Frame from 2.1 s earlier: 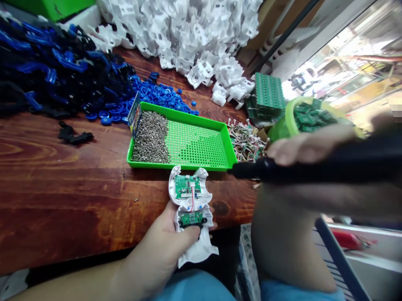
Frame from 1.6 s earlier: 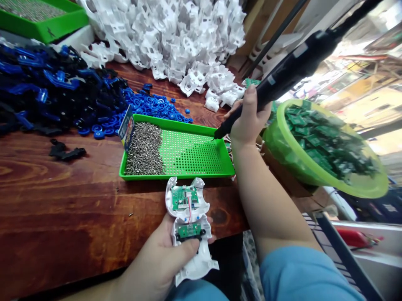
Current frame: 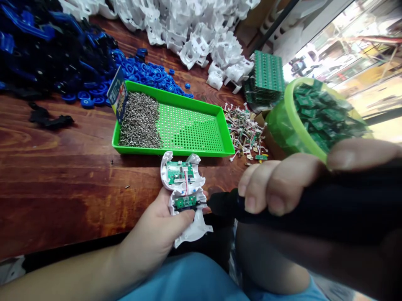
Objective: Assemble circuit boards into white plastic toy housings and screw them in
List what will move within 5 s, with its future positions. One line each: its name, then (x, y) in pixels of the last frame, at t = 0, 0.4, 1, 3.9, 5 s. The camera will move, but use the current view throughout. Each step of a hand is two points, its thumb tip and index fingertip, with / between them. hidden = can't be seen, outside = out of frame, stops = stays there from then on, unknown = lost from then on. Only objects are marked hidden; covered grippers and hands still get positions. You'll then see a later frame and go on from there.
black electric screwdriver: hidden hidden (340, 38) (304, 126) (287, 29)
white toy housing with wired circuit boards: (185, 196) (185, 197) (185, 197) (191, 202) (189, 199)
left hand: (200, 206)/(197, 185) (201, 205)/(194, 177) (202, 207)/(196, 188) (203, 214)/(203, 190) (201, 222)/(202, 186)

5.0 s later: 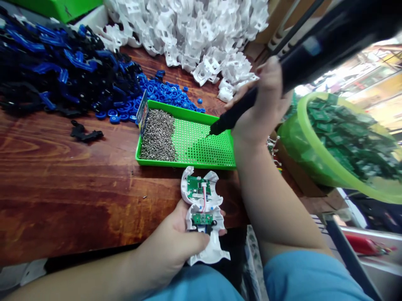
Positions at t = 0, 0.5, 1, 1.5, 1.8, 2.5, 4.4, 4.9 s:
black electric screwdriver: (301, 64) (307, 116) (319, 226) hidden (304, 135) (286, 54) hidden outside
white toy housing with wired circuit boards: (203, 213) (200, 211) (200, 212) (200, 211) (200, 212) (201, 211) (199, 211) (207, 223)
left hand: (217, 239)/(215, 201) (218, 240)/(214, 195) (218, 239)/(215, 193) (216, 237)/(216, 196) (215, 236)/(215, 203) (214, 234)/(214, 203) (222, 239)/(215, 182) (221, 250)/(213, 212)

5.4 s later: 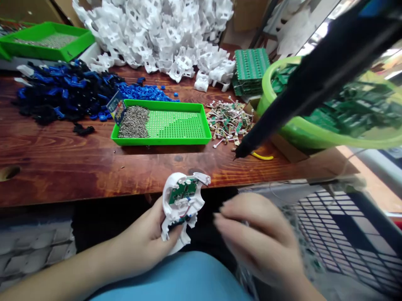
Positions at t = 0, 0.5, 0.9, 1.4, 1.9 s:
white toy housing with wired circuit boards: (182, 207) (201, 220) (204, 223) (200, 221) (197, 223)
left hand: (185, 226)/(191, 199) (203, 247)/(209, 205) (205, 245)/(207, 204) (195, 242)/(205, 211) (188, 244)/(202, 221)
right hand: (227, 223)/(217, 218) (227, 242)/(214, 230) (223, 241)/(212, 234) (216, 235)/(208, 229) (213, 234)/(207, 231)

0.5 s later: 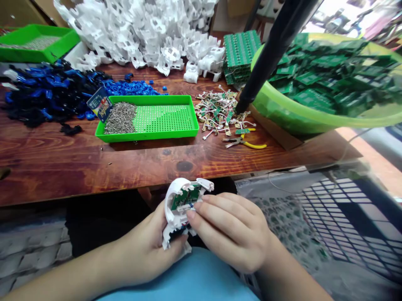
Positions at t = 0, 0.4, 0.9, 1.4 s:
left hand: (187, 237)/(194, 196) (188, 234)/(193, 195) (181, 232)/(190, 202) (174, 234)/(187, 212)
right hand: (204, 230)/(192, 219) (203, 229)/(191, 223) (199, 225)/(188, 218) (196, 224)/(187, 221)

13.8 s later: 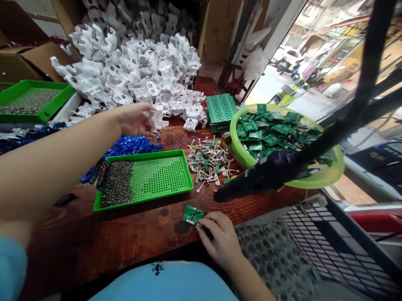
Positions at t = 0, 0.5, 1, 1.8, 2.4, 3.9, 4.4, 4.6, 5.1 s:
white plastic toy housing: (156, 120) (108, 228) (105, 250) (112, 248) (108, 254) (40, 281) (15, 292) (19, 290) (4, 297)
green circuit board: (193, 216) (189, 222) (116, 226) (118, 222) (113, 230) (45, 249) (15, 264) (19, 261) (2, 268)
left hand: (158, 112)/(162, 122) (86, 273)/(126, 218) (107, 252)/(125, 220) (115, 234)/(130, 217) (111, 234)/(119, 218) (53, 264)/(63, 244) (12, 295)/(30, 262) (13, 292)/(38, 249) outside/(23, 259)
right hand: (201, 227)/(198, 222) (195, 234)/(187, 230) (131, 236)/(123, 235) (130, 236)/(125, 235) (117, 236)/(129, 228) (81, 200)/(89, 199) unknown

